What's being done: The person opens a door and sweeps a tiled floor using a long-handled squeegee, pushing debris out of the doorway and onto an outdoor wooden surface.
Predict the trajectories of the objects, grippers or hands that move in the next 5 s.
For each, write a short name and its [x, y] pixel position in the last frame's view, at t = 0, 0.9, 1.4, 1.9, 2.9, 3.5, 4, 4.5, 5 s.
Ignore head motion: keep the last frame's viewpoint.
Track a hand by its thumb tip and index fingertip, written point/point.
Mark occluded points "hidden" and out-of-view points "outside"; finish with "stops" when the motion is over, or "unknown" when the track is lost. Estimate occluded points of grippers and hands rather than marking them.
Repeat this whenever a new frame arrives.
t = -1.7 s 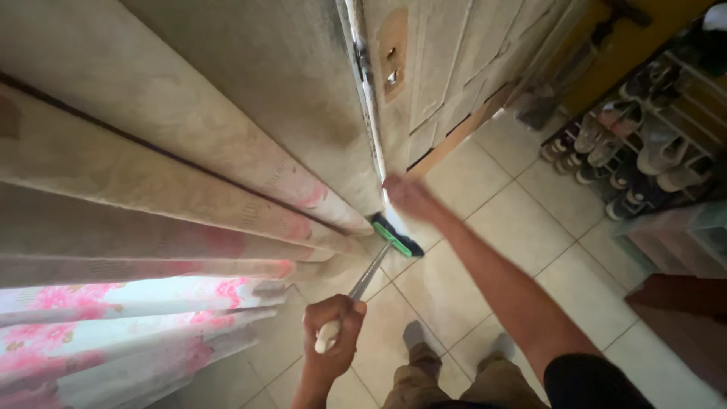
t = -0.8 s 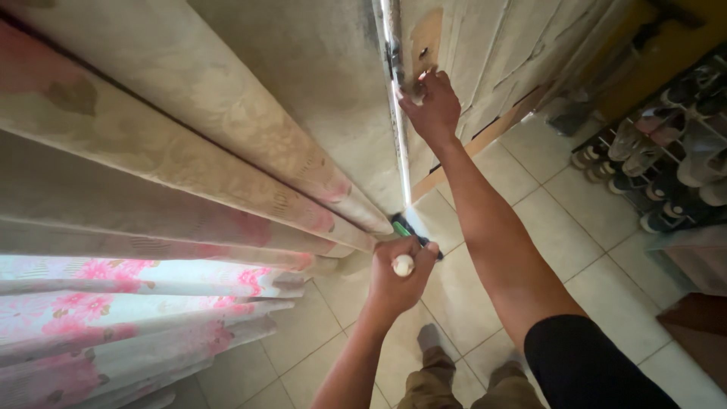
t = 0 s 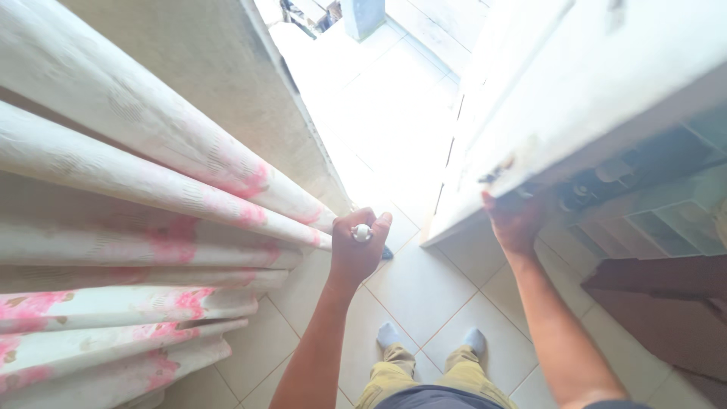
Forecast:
long-handled broom with green head: [365, 235] [475, 291] [488, 297] [518, 339] outside [461, 325] [401, 391] [526, 363] [488, 305]
white panelled wooden door: [534, 102] [696, 270] [701, 275] [688, 286] [682, 351] stops
left hand: [386, 217]/[370, 240] [508, 283]/[480, 295] [521, 290]/[489, 301] [552, 351]/[526, 331] [415, 388]/[408, 398] [501, 326]/[487, 332] [438, 374]/[429, 385] [539, 379]/[519, 380] [482, 297]/[467, 305]
right hand: [482, 194]/[515, 180] [664, 351]/[674, 371] outside outside outside [545, 408]/outside outside outside outside

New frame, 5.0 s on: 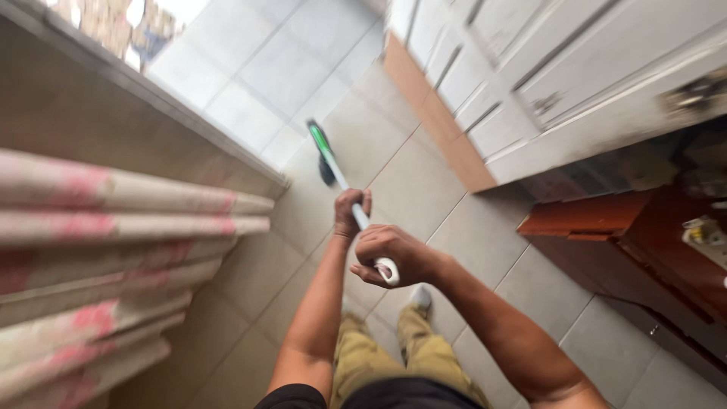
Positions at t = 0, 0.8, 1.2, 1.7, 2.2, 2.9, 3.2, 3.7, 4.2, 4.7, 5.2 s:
long-handled broom with green head: [344, 186] [352, 196] [333, 245] [289, 162] [267, 210] [259, 143] [352, 239] [348, 161] [424, 235] [430, 206] [416, 155]
left hand: [368, 189]/[360, 204] [355, 216]/[368, 171] [264, 206]/[265, 210] [179, 196]/[164, 189] [213, 175]/[201, 183] [195, 167]/[187, 163] [311, 224]/[305, 226] [351, 234]/[327, 228] [399, 248]/[396, 246] [400, 225]/[393, 222] [391, 188]/[372, 193]
right hand: [357, 271]/[380, 268] [350, 194]/[362, 199] [347, 231]/[346, 250] [268, 157]/[272, 171] [274, 200]/[277, 222] [231, 140]/[239, 156] [353, 229]/[354, 244] [312, 157]/[320, 174] [388, 221]/[394, 232] [388, 210]/[395, 210] [369, 173]/[376, 179]

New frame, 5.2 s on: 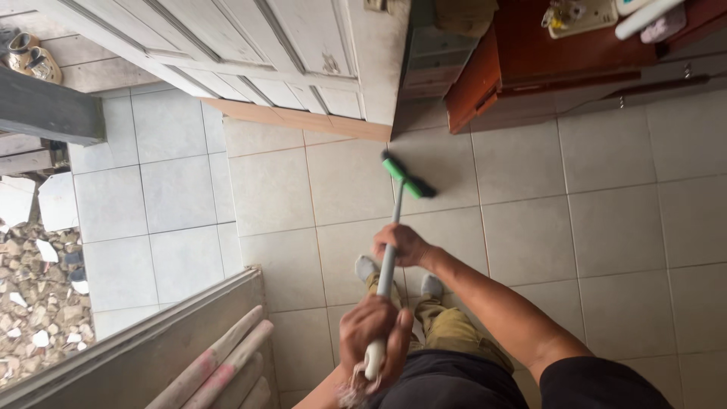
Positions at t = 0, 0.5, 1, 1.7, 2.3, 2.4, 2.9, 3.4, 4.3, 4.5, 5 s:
long-handled broom with green head: [395, 222] [404, 215] [305, 261] [267, 263] [382, 300] [347, 283] [411, 321] [367, 293] [341, 261] [346, 269] [317, 226]
left hand: [407, 314]/[398, 334] [366, 291]/[362, 304] [267, 369]/[249, 387] [284, 304]/[264, 331] [376, 371]/[354, 385] [373, 392]/[351, 406] [396, 396]/[375, 408] [437, 383]/[418, 403] [463, 312]/[435, 333] [424, 366]/[394, 376] [377, 243]/[364, 277]
right hand: [378, 252]/[388, 250] [392, 241]/[402, 239] [311, 266]/[327, 261] [268, 255]/[285, 254] [375, 287]/[390, 290] [339, 280]/[356, 284] [403, 321]/[415, 317] [367, 287]/[381, 287] [360, 256]/[373, 256] [358, 257]/[372, 255] [335, 229]/[348, 229]

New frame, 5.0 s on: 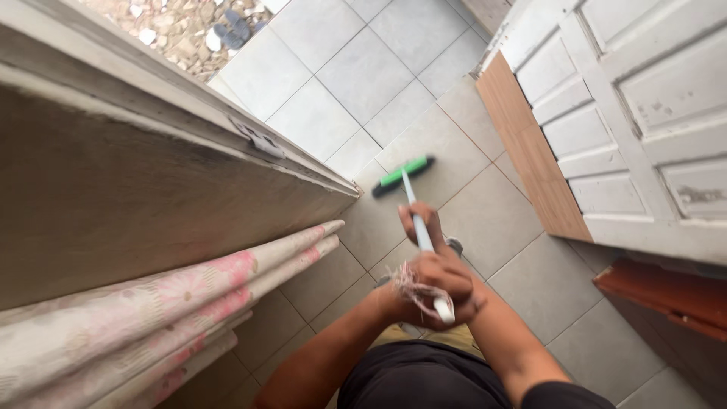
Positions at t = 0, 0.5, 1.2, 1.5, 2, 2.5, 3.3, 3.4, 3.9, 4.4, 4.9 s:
long-handled broom with green head: [413, 207] [421, 212] [524, 198] [492, 151] [534, 162] [481, 37] outside outside [489, 48] [497, 60] [479, 0]
left hand: [479, 301]/[439, 306] [482, 236]/[455, 251] [569, 175]/[546, 195] [589, 153]/[566, 175] [575, 85]/[561, 110] outside/[523, 11] outside outside outside outside outside
right hand: [402, 209]/[409, 219] [403, 241]/[410, 239] [485, 225]/[495, 226] [453, 169]/[468, 173] [499, 190]/[505, 192] [434, 77]/[451, 85] [447, 32]/[465, 42] [443, 21]/[464, 32] [456, 92]/[472, 96] [470, 109]/[480, 112] [447, 44]/[466, 54]

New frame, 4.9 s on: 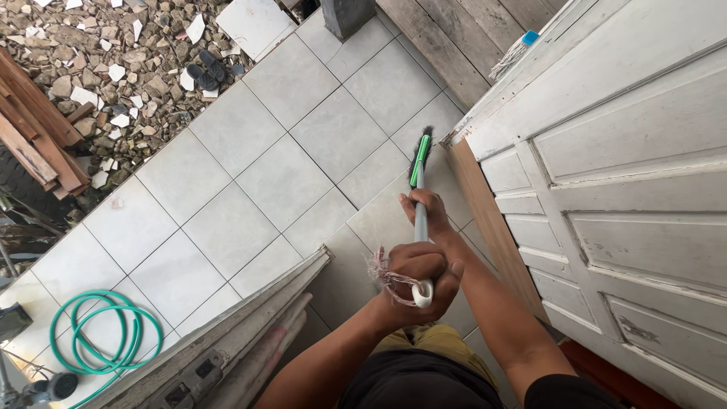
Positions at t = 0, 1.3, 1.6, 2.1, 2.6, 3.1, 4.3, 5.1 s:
long-handled broom with green head: [420, 204] [379, 277] [370, 282] [319, 316] [309, 384] [279, 329] [317, 289] [363, 223]
left hand: [460, 265]/[432, 283] [451, 293]/[432, 313] [381, 366]/[384, 385] [322, 389]/[328, 401] [286, 394]/outside outside [337, 385]/[325, 392] [400, 314]/[370, 324]
right hand: [400, 198]/[418, 209] [397, 276]/[411, 271] [372, 274]/[388, 270] [333, 311]/[348, 305] [324, 365]/[331, 356] [290, 330]/[307, 322] [317, 287]/[335, 281] [351, 234]/[367, 233]

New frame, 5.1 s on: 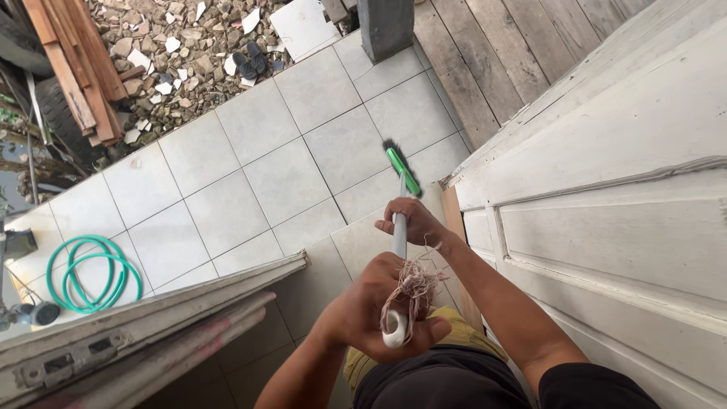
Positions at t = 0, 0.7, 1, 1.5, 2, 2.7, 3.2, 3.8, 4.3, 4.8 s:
long-handled broom with green head: [401, 214] [447, 213] [416, 151] [440, 212] [391, 230] [344, 276] [322, 233] [374, 187] [363, 120] [381, 76]
left hand: [434, 321]/[400, 324] [443, 195]/[435, 203] [425, 219]/[417, 214] [443, 228]/[445, 219] [373, 267]/[373, 263] [312, 333]/[312, 332] [364, 348]/[361, 344] [381, 241]/[388, 236] [347, 167]/[329, 157] [373, 105]/[362, 95]
right hand: [380, 219]/[397, 222] [422, 217]/[420, 215] [396, 151]/[410, 167] [415, 198]/[424, 207] [371, 225]/[385, 232] [329, 263]/[346, 274] [316, 226]/[331, 235] [361, 190]/[372, 191] [354, 124]/[369, 141] [365, 92]/[378, 109]

